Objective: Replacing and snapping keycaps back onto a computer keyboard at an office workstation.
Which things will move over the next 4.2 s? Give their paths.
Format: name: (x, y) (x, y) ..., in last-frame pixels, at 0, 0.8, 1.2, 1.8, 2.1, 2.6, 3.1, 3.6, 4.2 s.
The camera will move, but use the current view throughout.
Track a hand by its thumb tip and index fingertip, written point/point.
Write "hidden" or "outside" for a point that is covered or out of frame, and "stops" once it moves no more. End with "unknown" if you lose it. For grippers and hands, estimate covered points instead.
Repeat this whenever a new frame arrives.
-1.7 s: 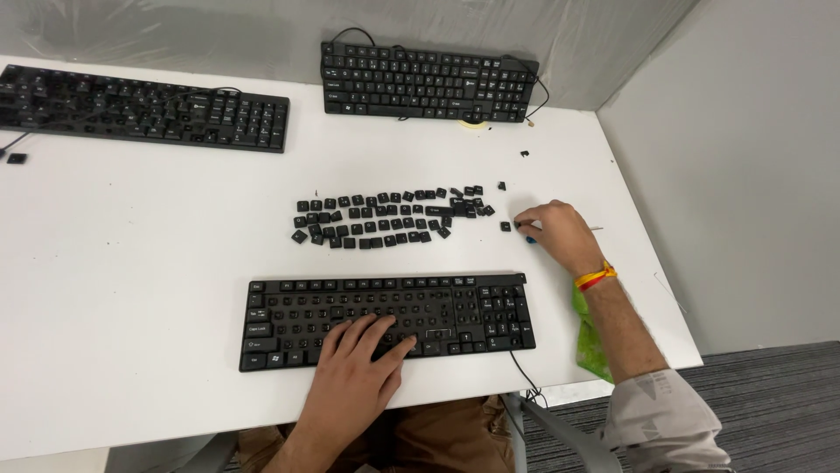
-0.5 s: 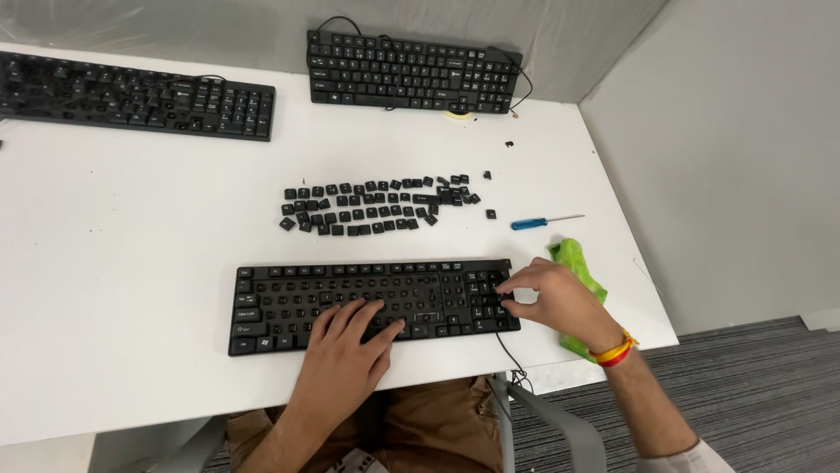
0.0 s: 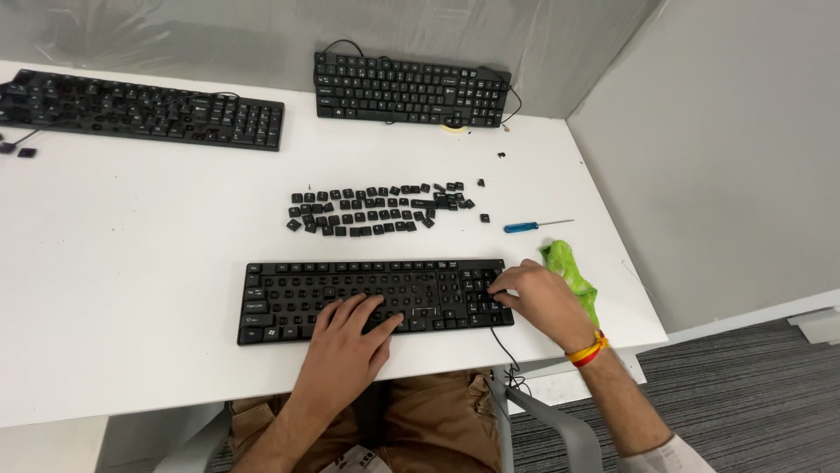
black keycap: (484, 218) (484, 218) (484, 218) (484, 218) (484, 218) (483, 218) (497, 241) (498, 314) hidden
right hand: (499, 300)/(492, 291) (503, 297)/(495, 296) (500, 300)/(495, 299) (498, 297)/(494, 292) (498, 247)/(499, 238) (485, 225)/(485, 219) (498, 253)/(498, 242) (498, 323)/(498, 311) (503, 325)/(498, 314)

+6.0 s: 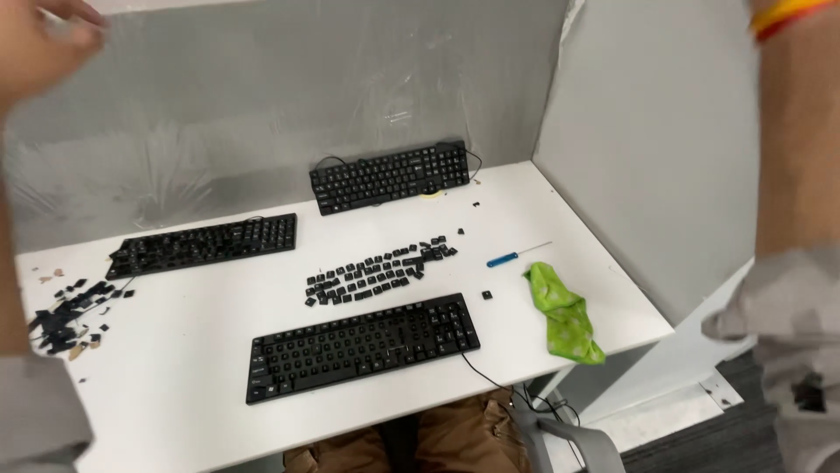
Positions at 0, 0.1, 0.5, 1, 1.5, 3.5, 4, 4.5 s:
left hand: (109, 57)/(111, 49) (206, 129)/(204, 105) (429, 321)/(422, 284) (434, 308)/(434, 297) (420, 379)/(415, 351) unknown
right hand: (600, 26)/(602, 25) (562, 92)/(560, 84) (461, 279)/(458, 264) (475, 276)/(474, 265) (531, 320)/(535, 284) unknown

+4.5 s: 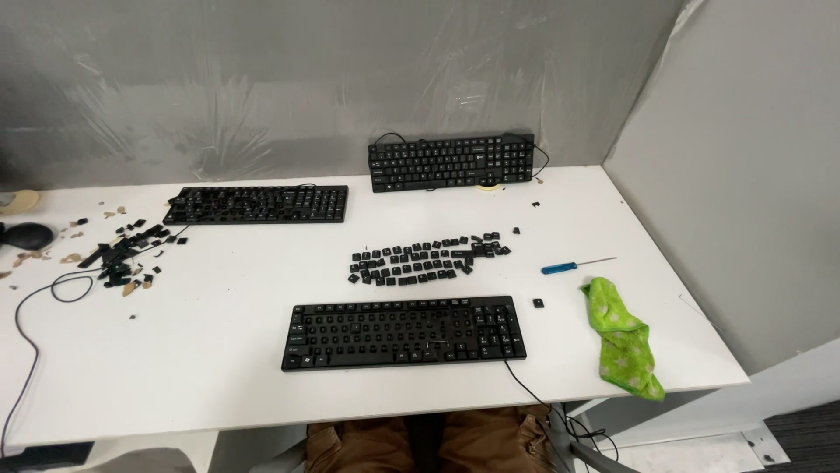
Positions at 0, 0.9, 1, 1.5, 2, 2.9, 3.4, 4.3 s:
black keyboard with missing keycaps: (403, 332) (403, 332) (403, 332) (403, 332) (403, 332) (403, 332) (415, 292) (416, 276)
bunch of loose black keycaps: (424, 260) (424, 260) (424, 260) (424, 260) (424, 260) (424, 260) (424, 260) (419, 236)
right hand: (738, 448)/(743, 434) (541, 289)/(544, 271) (536, 290)/(543, 270) (521, 296)/(527, 279) (521, 301)/(524, 286) (520, 294)/(527, 275) (500, 322)/(511, 284) (495, 301)/(506, 266)

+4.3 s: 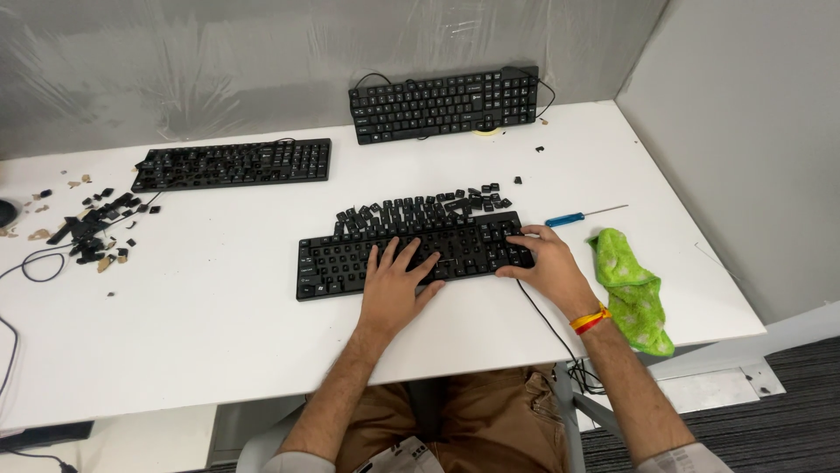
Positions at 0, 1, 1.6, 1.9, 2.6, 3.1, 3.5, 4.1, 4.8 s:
left hand: (442, 285)/(435, 257) (441, 277)/(434, 249) (441, 304)/(428, 264) (401, 299)/(371, 248) (398, 302)/(363, 259) (326, 274)/(301, 253) (332, 278)/(310, 257) (330, 278)/(318, 261) (332, 279)/(319, 261)
right hand: (498, 277)/(509, 240) (496, 269)/(508, 234) (502, 287)/(513, 247) (544, 247)/(552, 234) (541, 254)/(541, 240) stops

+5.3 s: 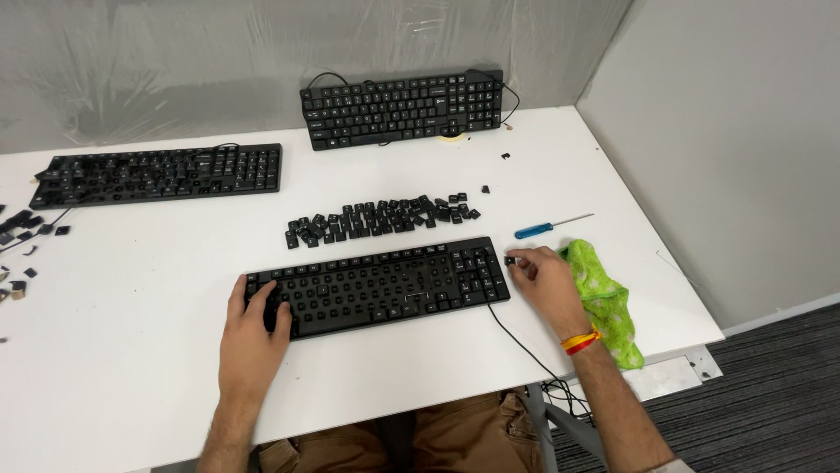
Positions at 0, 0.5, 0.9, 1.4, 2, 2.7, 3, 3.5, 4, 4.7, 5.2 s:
left hand: (284, 307)/(267, 286) (284, 308)/(268, 287) (284, 307)/(267, 287) (281, 307)/(266, 287) (281, 308)/(264, 289) (283, 309)/(266, 290) (284, 311)/(268, 291) (285, 310)/(268, 290) (285, 309)/(268, 289) (404, 334)/(395, 301) (399, 334)/(395, 304)

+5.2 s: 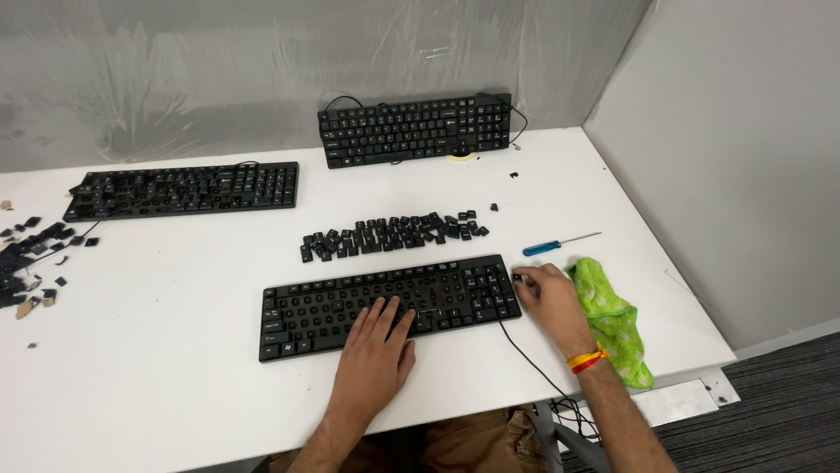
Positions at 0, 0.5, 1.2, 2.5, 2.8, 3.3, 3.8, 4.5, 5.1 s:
right hand: (517, 287)/(514, 271) (516, 288)/(514, 272) (515, 288)/(514, 272) (520, 287)/(519, 271) (515, 283)/(514, 263) (463, 226)/(461, 220) (489, 202)/(488, 196) (489, 218)/(486, 205) (486, 249)/(485, 239)

